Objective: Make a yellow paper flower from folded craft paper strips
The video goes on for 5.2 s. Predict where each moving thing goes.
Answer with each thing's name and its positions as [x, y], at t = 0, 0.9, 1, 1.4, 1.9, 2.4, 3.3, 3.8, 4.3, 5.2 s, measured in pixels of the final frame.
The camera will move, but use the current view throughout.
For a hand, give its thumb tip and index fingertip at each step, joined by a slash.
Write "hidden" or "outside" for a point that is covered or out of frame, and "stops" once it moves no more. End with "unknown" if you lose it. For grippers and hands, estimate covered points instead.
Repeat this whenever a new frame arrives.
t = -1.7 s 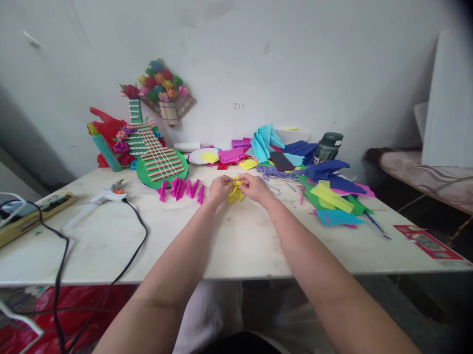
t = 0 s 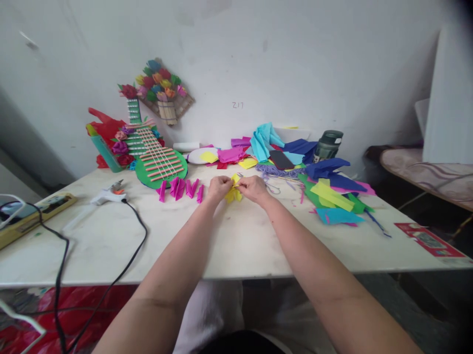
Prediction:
right hand: [239, 186]/[236, 187] [238, 186]/[234, 186] [237, 186]/[234, 186] [235, 185]/[233, 185] [235, 185]/[231, 181] [234, 185]/[231, 185] [240, 178]/[240, 172] [239, 179]/[239, 181] stops

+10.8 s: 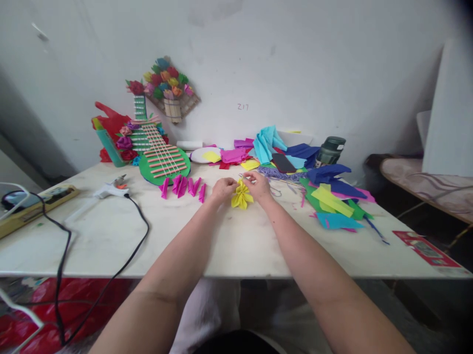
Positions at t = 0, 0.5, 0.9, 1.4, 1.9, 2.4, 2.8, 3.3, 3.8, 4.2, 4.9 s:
yellow paper flower: [242, 195] [241, 195] [239, 194] [238, 194] [239, 194] [239, 195] [238, 194] [237, 192] [235, 193] [235, 192] [233, 189]
right hand: [244, 180]/[243, 176] [245, 181]/[244, 182] [243, 181]/[242, 182] [241, 181]/[241, 182] [243, 186]/[238, 185] [243, 188]/[239, 186] [245, 186]/[239, 185] [243, 185]/[238, 185] [243, 186]/[236, 185] stops

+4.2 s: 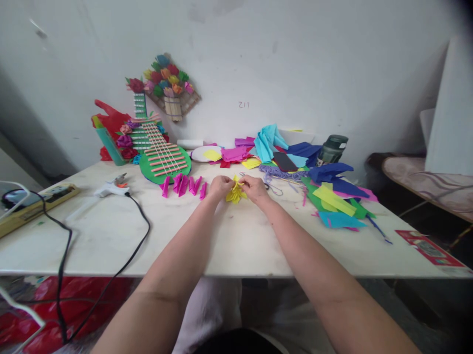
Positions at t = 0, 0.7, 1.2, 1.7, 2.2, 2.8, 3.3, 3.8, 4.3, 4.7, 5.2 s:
left hand: [234, 184]/[233, 187] [235, 180]/[233, 183] [235, 181]/[231, 185] [235, 178]/[230, 182] [233, 179]/[230, 183] [237, 181]/[232, 184] [236, 177]/[229, 184] [234, 172]/[230, 180] [232, 171]/[229, 179] [237, 174]/[232, 183] [239, 184]/[237, 184]
right hand: [241, 184]/[237, 183] [243, 184]/[235, 184] [243, 185]/[234, 186] [243, 185]/[233, 186] [241, 186]/[232, 187] [240, 184]/[233, 185] [240, 186]/[232, 187] [242, 182]/[235, 183] [239, 184]/[234, 183] [248, 173]/[246, 175] [244, 183]/[245, 187]

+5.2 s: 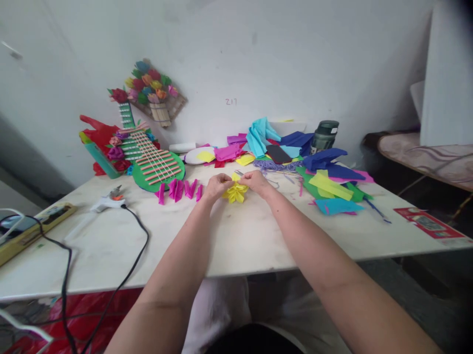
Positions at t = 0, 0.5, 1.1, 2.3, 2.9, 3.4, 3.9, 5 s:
yellow paper flower: [236, 191] [236, 190] [236, 191] [237, 194] [239, 195] [233, 181] [233, 180] [238, 185]
right hand: [238, 181]/[240, 185] [238, 181]/[240, 185] [237, 182]/[237, 183] [234, 180]/[243, 183] [235, 177]/[241, 183] [246, 165]/[239, 173] [240, 176]/[236, 173] [239, 179]/[239, 180]

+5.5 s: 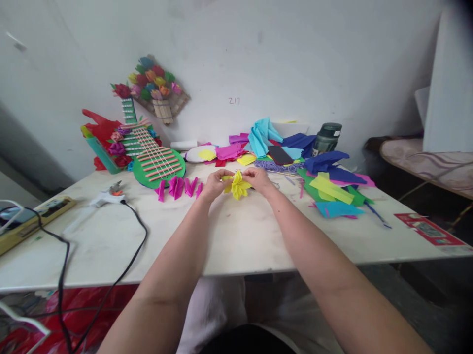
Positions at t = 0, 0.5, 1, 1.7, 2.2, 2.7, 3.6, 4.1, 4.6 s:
left hand: [233, 182]/[234, 175] [236, 183]/[237, 176] [237, 185]/[238, 177] [237, 183]/[235, 181] [237, 183]/[235, 183] [232, 182]/[233, 182] [229, 181]/[229, 180] [230, 182]/[230, 184] [230, 181]/[231, 184]

